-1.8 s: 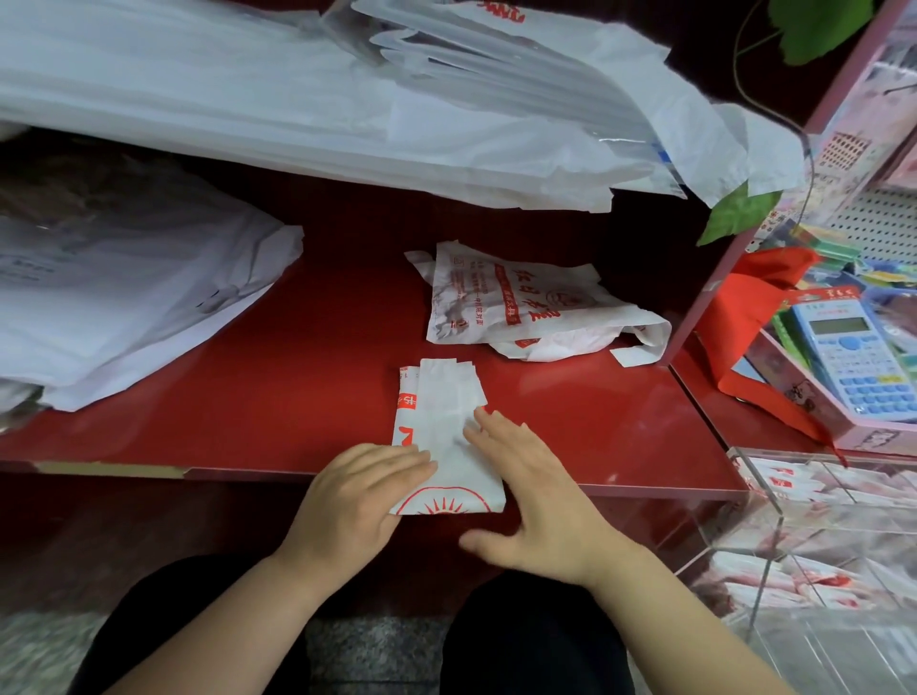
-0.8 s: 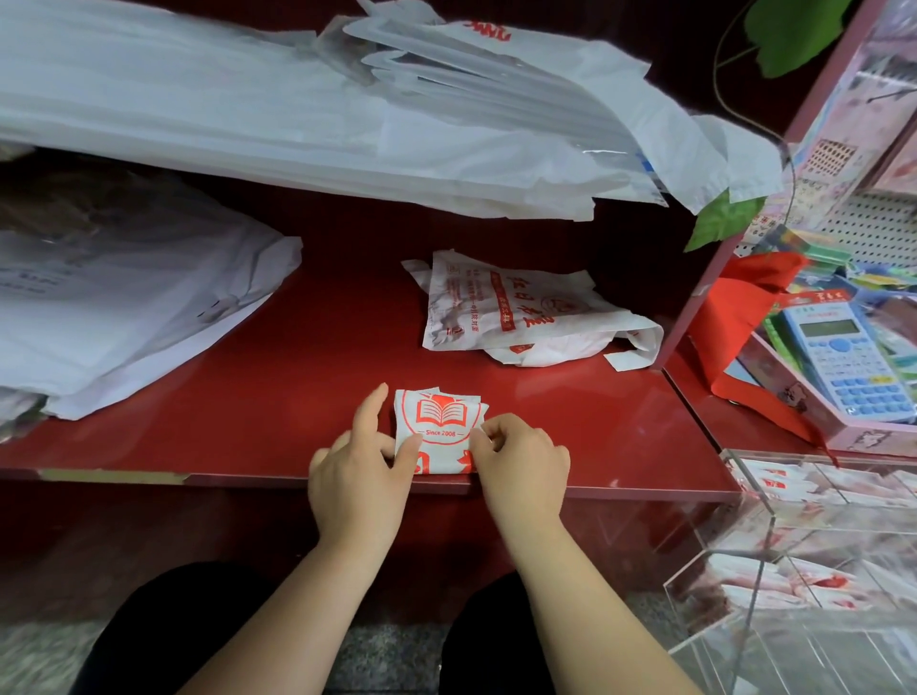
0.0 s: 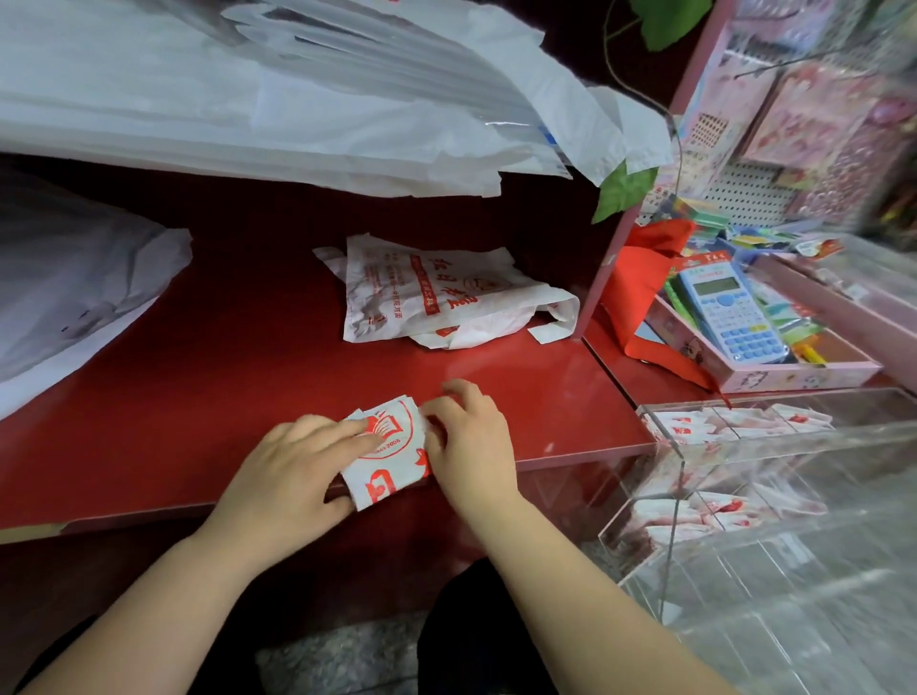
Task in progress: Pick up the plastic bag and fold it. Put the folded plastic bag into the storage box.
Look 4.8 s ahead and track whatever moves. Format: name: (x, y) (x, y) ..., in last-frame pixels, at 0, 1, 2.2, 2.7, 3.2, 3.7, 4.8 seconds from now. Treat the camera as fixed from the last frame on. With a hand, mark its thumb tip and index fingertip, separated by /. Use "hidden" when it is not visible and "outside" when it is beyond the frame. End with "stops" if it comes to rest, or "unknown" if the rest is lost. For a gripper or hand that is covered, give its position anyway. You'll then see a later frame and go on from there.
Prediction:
white plastic bag with red book logo: (384, 451) (777, 504) (820, 487) (800, 482) (805, 487) (801, 487) (794, 505)
left hand: (353, 516)/(377, 445) (748, 500)/(733, 487) (704, 460)/(683, 436) (704, 457)/(683, 436) (704, 457)/(684, 435) (703, 456)/(685, 435) (703, 468)/(681, 452)
right hand: (429, 425)/(424, 419) (763, 492)/(743, 486) (823, 493)/(811, 499) (819, 476)/(819, 491) (787, 495)/(799, 498) (792, 485)/(795, 483) (868, 471)/(847, 459)

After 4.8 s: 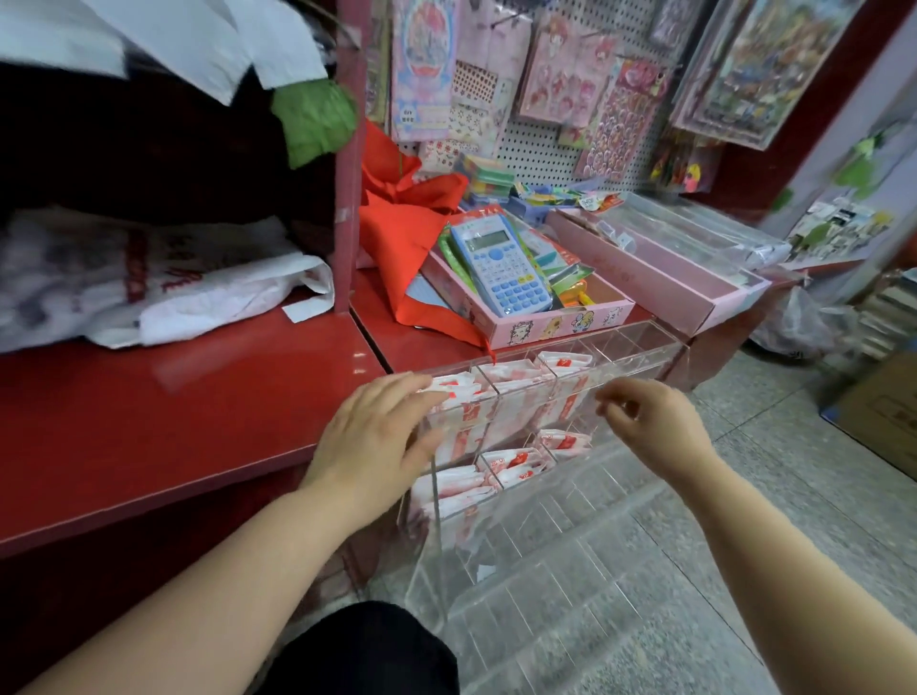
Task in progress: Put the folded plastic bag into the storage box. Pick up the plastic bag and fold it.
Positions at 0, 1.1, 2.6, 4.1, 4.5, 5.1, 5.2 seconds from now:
white plastic bag with red lettering: (150, 284) (241, 281) (165, 394) (176, 395) (98, 442) (156, 430) (167, 418)
left hand: (437, 432)/(432, 417) outside outside outside outside outside outside
right hand: (600, 399)/(587, 391) (16, 293)/(39, 314) (216, 431)/(239, 456) (145, 453)/(223, 447) (81, 396)/(119, 341) (89, 535)/(53, 524) (73, 514)/(96, 507)

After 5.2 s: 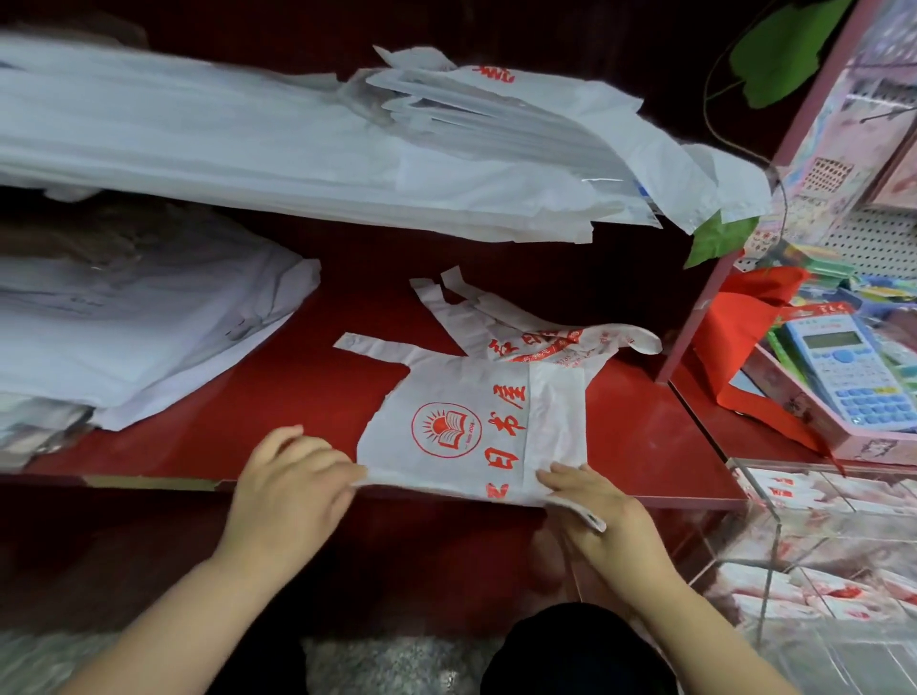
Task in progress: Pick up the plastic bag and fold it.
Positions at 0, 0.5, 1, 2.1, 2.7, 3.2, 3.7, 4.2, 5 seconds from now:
white plastic bag with red lettering: (473, 430) (460, 422) (472, 418) (465, 422) (426, 419) (430, 422) (421, 423) (422, 428) (415, 416)
left hand: (346, 483)/(357, 489) (313, 405)/(315, 419) (495, 409)/(503, 384) (531, 452)/(529, 407) (460, 456)/(472, 402) (459, 431)/(458, 395) (394, 409)/(392, 415) (410, 425)/(400, 417) (391, 412)/(376, 395)
right hand: (536, 493)/(527, 491) (570, 451)/(569, 472) (569, 456)/(556, 437) (588, 444)/(588, 425) (511, 418)/(522, 412) (495, 433)/(499, 414) (513, 414)/(509, 420) (507, 444)/(519, 434) (507, 420)/(507, 415)

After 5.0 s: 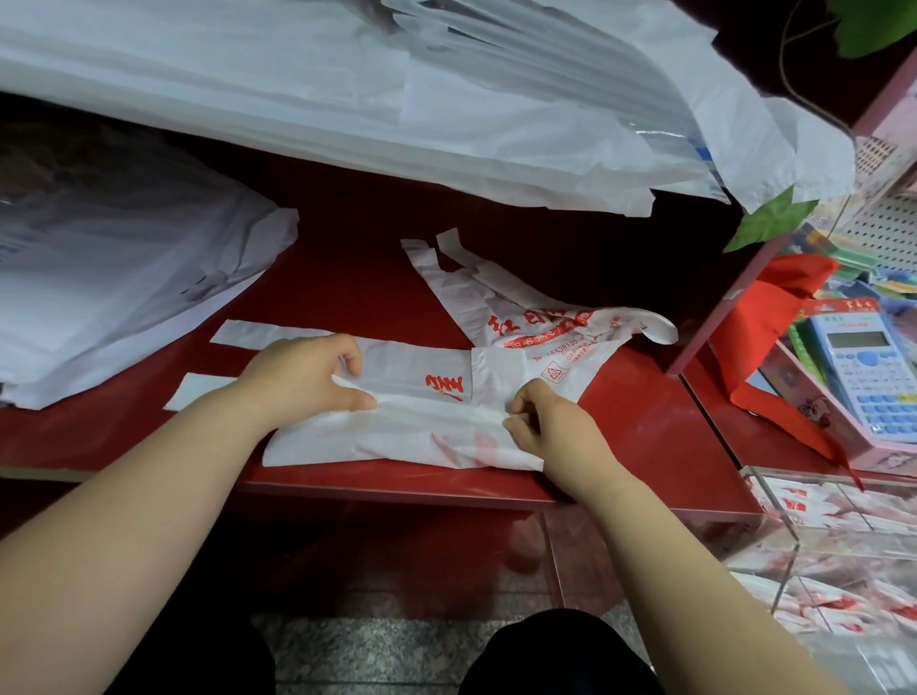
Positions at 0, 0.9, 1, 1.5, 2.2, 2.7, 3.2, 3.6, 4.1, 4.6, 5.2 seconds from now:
white plastic bag with red lettering: (404, 404) (401, 399) (400, 400) (402, 401) (392, 399) (396, 425) (390, 407) (406, 385) (389, 394) (378, 392) (375, 405)
left hand: (377, 398)/(360, 377) (472, 417)/(487, 382) (472, 419)/(485, 383) (473, 420)/(487, 382) (347, 374)/(355, 335) (496, 471)/(498, 431) (488, 469)/(479, 431) (465, 434)/(485, 404) (434, 456)/(402, 340) (477, 414)/(498, 370) (421, 506)/(424, 406)
right hand: (508, 413)/(508, 407) (539, 434)/(550, 426) (542, 434)/(550, 423) (545, 457)/(554, 430) (491, 466)/(472, 392) (537, 429)/(525, 424) (526, 401)/(529, 411) (502, 418)/(511, 410) (499, 448)/(475, 452) (490, 455)/(453, 461) (439, 494)/(458, 455)

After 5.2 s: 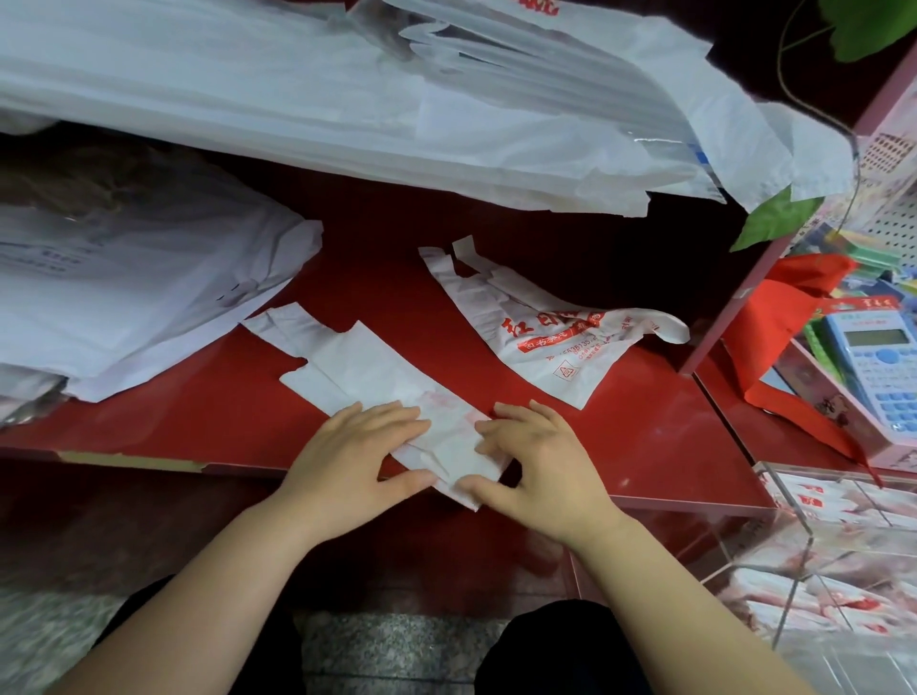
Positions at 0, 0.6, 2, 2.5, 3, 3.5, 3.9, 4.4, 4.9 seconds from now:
white plastic bag with red lettering: (394, 398) (390, 398) (361, 401) (351, 422) (415, 440) (435, 451) (442, 404) (450, 393) (453, 394)
left hand: (436, 486)/(440, 401) (451, 435)/(447, 380) (329, 471)/(299, 372) (247, 470)/(286, 459) (359, 538)/(380, 473) (393, 476)/(402, 475) (402, 419)/(410, 425) (421, 393)/(434, 351) (443, 490)/(443, 443)
right hand: (454, 481)/(473, 448) (486, 456)/(474, 450) (485, 383)/(481, 374) (394, 464)/(372, 416) (442, 494)/(428, 487) (468, 511)/(452, 501) (466, 390)/(467, 422) (456, 382)/(461, 417) (469, 395)/(472, 418)

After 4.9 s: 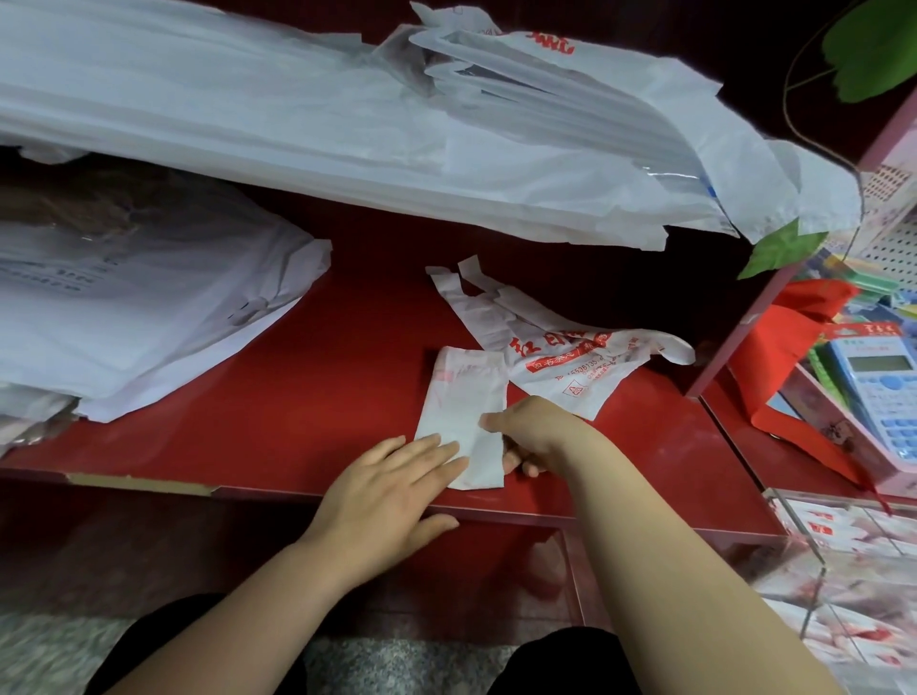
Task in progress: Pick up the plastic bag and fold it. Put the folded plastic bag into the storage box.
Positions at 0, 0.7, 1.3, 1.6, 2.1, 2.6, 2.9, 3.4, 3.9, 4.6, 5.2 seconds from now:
white plastic bag with red lettering: (464, 417) (449, 480) (453, 447) (439, 453) (440, 456) (458, 497) (597, 505) (913, 632) outside outside outside
left hand: (456, 515)/(454, 466) (425, 546)/(447, 494) (426, 455)/(416, 454) (421, 466)/(387, 434) (436, 548)/(435, 447) (437, 495)/(439, 492) (570, 514)/(589, 488) (886, 629)/(916, 609) outside outside outside
right hand: (480, 417)/(483, 441) (496, 526)/(466, 503) (478, 437)/(511, 472) (469, 437)/(499, 464) (464, 434)/(494, 422) (479, 523)/(458, 494) (620, 527)/(587, 490) outside/(911, 634) outside outside outside

